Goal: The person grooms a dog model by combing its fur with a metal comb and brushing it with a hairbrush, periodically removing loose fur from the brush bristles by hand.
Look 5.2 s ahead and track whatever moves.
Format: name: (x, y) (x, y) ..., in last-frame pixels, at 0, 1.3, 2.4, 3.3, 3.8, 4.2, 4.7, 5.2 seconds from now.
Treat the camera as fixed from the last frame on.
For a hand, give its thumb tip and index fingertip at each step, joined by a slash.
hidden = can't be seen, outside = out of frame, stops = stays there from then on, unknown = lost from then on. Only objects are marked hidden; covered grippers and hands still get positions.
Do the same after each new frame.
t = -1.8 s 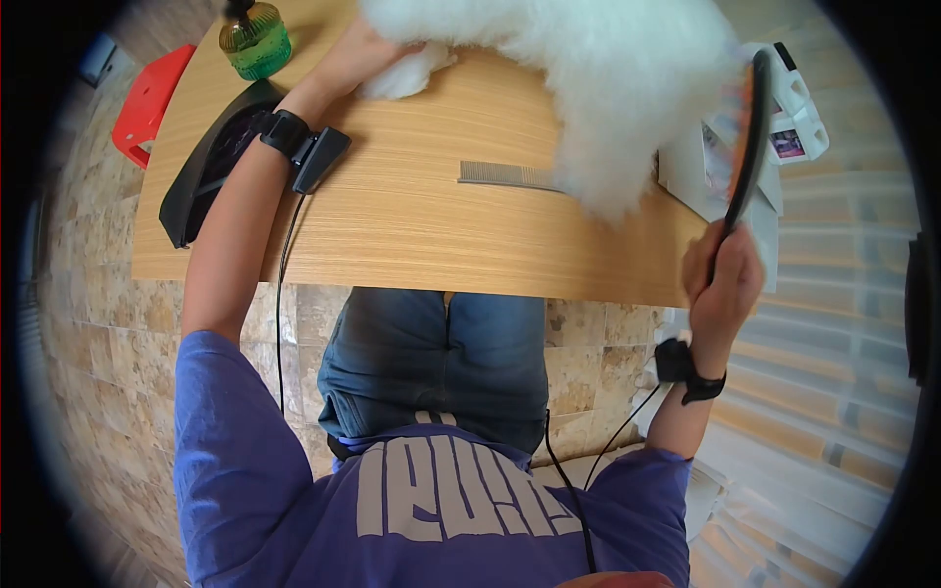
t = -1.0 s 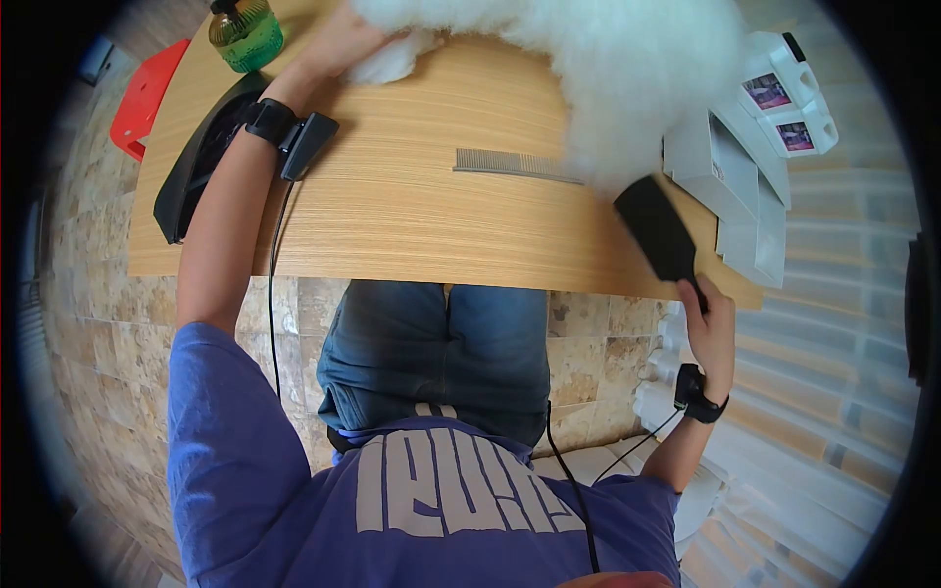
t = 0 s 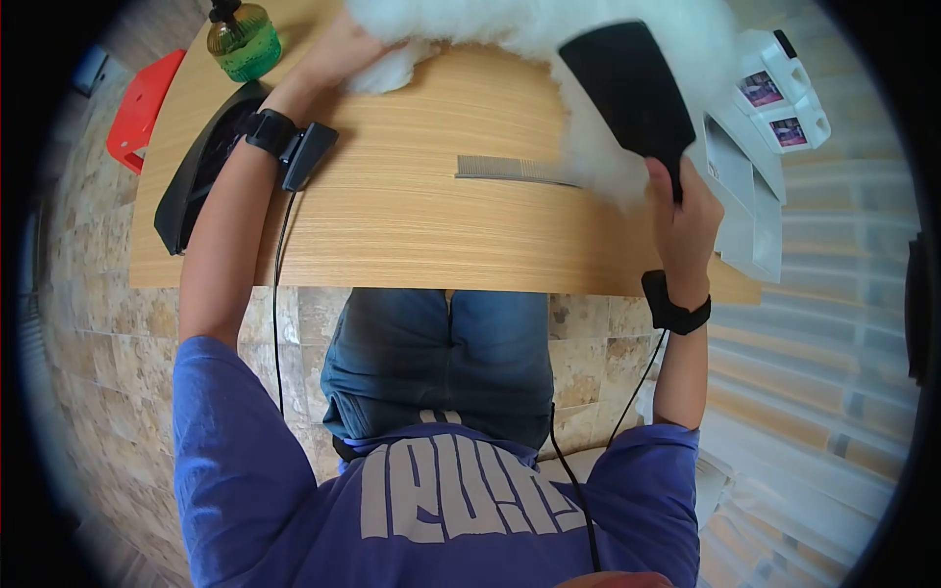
black paddle hairbrush: (632, 96) (529, 29) (603, 158) (587, 114) (646, 189) (672, 236) (712, 257) (571, 91)
fluffy white dog model: (566, 22) (603, 3) outside outside outside (560, 6) (607, 42) (620, 36)
left hand: (437, 28)/outside (433, 31)/(439, 0) (436, 25)/outside (435, 35)/outside (439, 47)/outside (442, 56)/outside (453, 48)/(471, 1) (452, 59)/(472, 29)
right hand: (645, 161)/(665, 165) (562, 93)/(594, 121) (635, 220)/(670, 246) (605, 172)/(632, 183) (660, 243)/(682, 264) (686, 290)/(702, 311) (709, 313)/(722, 323) (620, 152)/(654, 174)

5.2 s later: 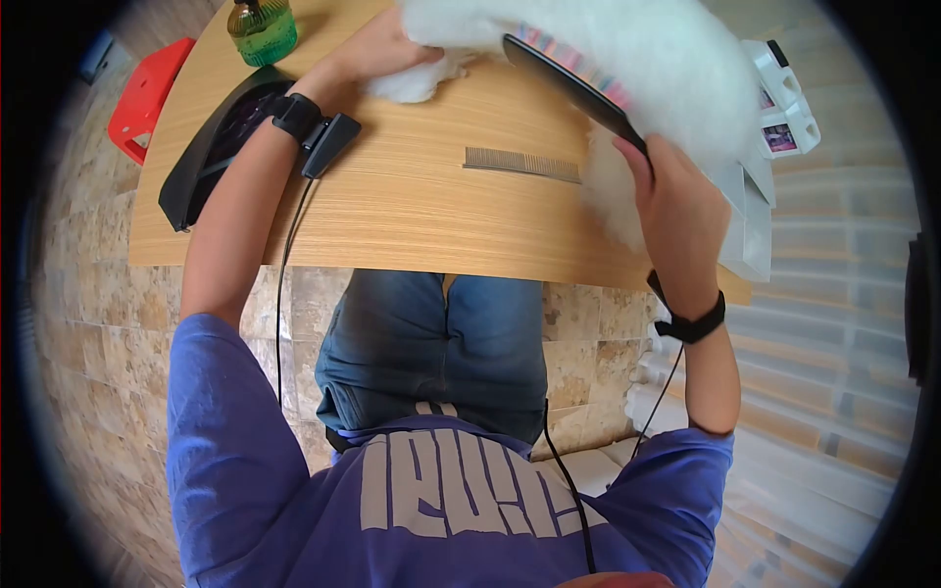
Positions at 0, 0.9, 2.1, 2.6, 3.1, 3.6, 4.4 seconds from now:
black paddle hairbrush: (579, 88) (585, 153) (723, 258) (603, 221) (533, 105) (677, 125) (699, 80)
fluffy white dog model: (625, 41) (600, 35) (587, 35) (586, 43) (573, 17) outside outside
left hand: (470, 54)/(489, 28) (445, 45)/(460, 16) (430, 46)/(443, 15) (440, 41)/(444, 5) (453, 43)/(457, 4) (437, 49)/(453, 16) (427, 37)/(432, 3)
right hand: (623, 145)/(653, 166) (641, 220)/(663, 232) (745, 308)/(751, 324) (680, 262)/(692, 259) (601, 188)/(619, 191) (711, 195)/(708, 214) (700, 154)/(684, 192)

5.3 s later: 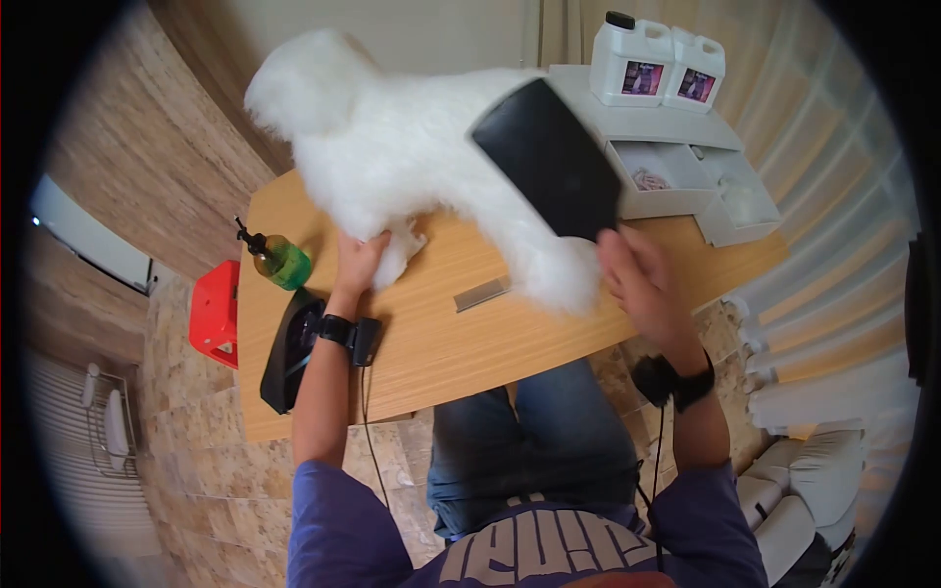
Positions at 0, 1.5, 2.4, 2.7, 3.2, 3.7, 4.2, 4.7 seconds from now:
black paddle hairbrush: (553, 165) (563, 225) (678, 292) (656, 266) (635, 190) (590, 274) (655, 172) (608, 252)
fluffy white dog model: (426, 147) (433, 140) (449, 145) (459, 157) (467, 164) (461, 166) (460, 165) (452, 167)
right hand: (606, 228)/(614, 274) (591, 279)/(598, 309) (682, 337)/(667, 387) (663, 315)/(652, 369) (655, 247)/(632, 295) (607, 324)/(604, 338) (668, 236)/(653, 273) (628, 297)/(621, 311)

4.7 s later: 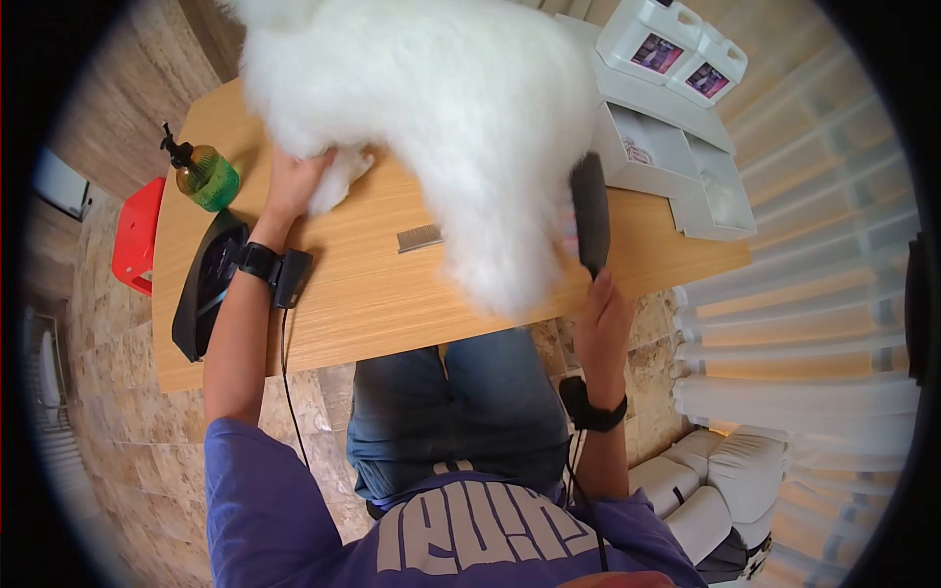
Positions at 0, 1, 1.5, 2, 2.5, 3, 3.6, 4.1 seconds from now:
black paddle hairbrush: (588, 218) (660, 175) (600, 148) (562, 246) (534, 356) (571, 245) (504, 263) (611, 285)
fluffy white dog model: (426, 88) (402, 80) (413, 81) (407, 81) (429, 122) (427, 103) (428, 89) (426, 89)
left hand: (333, 152)/(325, 120) (323, 141)/(315, 121) (332, 142)/(324, 118) (326, 148)/(320, 121) (326, 140)/(318, 115) stops
right hand: (604, 271)/(588, 283) (661, 240)/(629, 272) (597, 210)/(568, 244) (577, 308)/(572, 313) (565, 385)/(565, 389) (574, 317)/(554, 326) (521, 316)/(527, 317) (608, 339)/(602, 360)

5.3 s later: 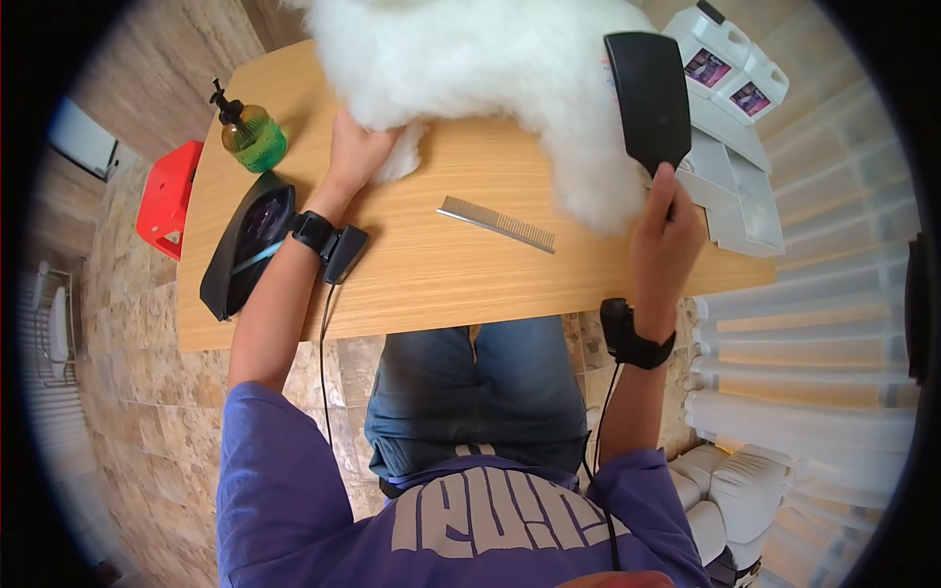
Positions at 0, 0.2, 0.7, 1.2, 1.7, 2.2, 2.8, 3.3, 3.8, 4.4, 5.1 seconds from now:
black paddle hairbrush: (650, 110) (640, 174) (684, 293) (713, 111) (641, 154) (777, 225) (616, 158) (678, 253) (675, 151) (648, 243) (734, 136)
fluffy white dog model: (493, 59) (494, 59) (505, 66) (496, 47) (489, 49) (498, 52) (505, 61) (512, 64) (511, 65) (522, 81) (517, 81)
right hand: (661, 170)/(651, 195) (647, 226)/(638, 242) (695, 336)/(678, 372) (724, 172)/(698, 228) (652, 210)/(643, 225) (770, 288)/(743, 310) (626, 218)/(633, 231) (681, 300)/(675, 312) (676, 219)/(667, 241) (655, 288)/(649, 304) (731, 205)/(710, 231)

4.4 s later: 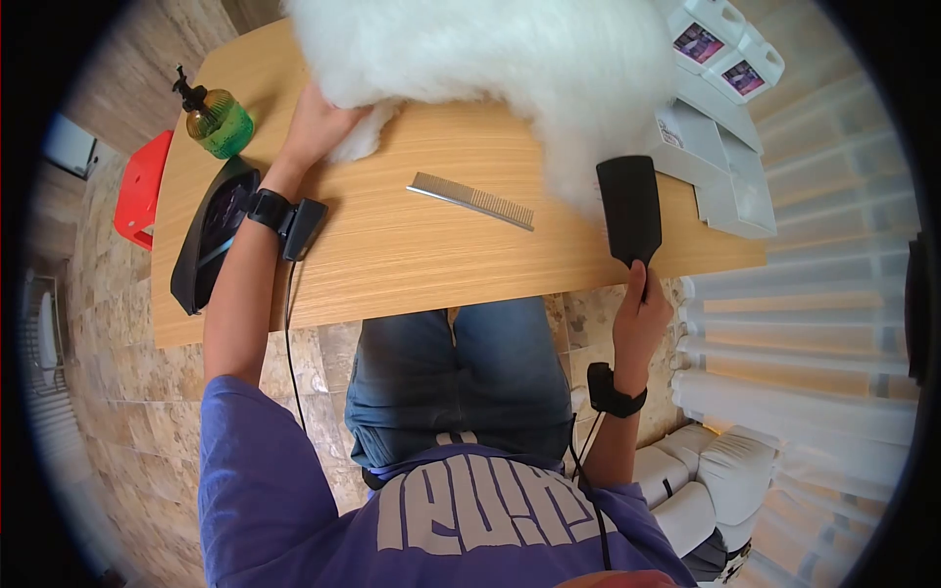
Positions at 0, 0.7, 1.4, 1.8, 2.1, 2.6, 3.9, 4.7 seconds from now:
black paddle hairbrush: (631, 215) (724, 98) (622, 216) (675, 272) (651, 152) (546, 101) (513, 74) (735, 218)
fluffy white dog model: (493, 47) (487, 48) (495, 54) (486, 48) (477, 35) (474, 33) (475, 39) (509, 50)
right hand: (639, 263)/(633, 279) (721, 171)/(698, 200) (626, 266)/(621, 281) (665, 313)/(656, 329) (644, 221)/(638, 242) (556, 165)/(576, 192) (534, 136)/(567, 173) (725, 271)/(715, 306)

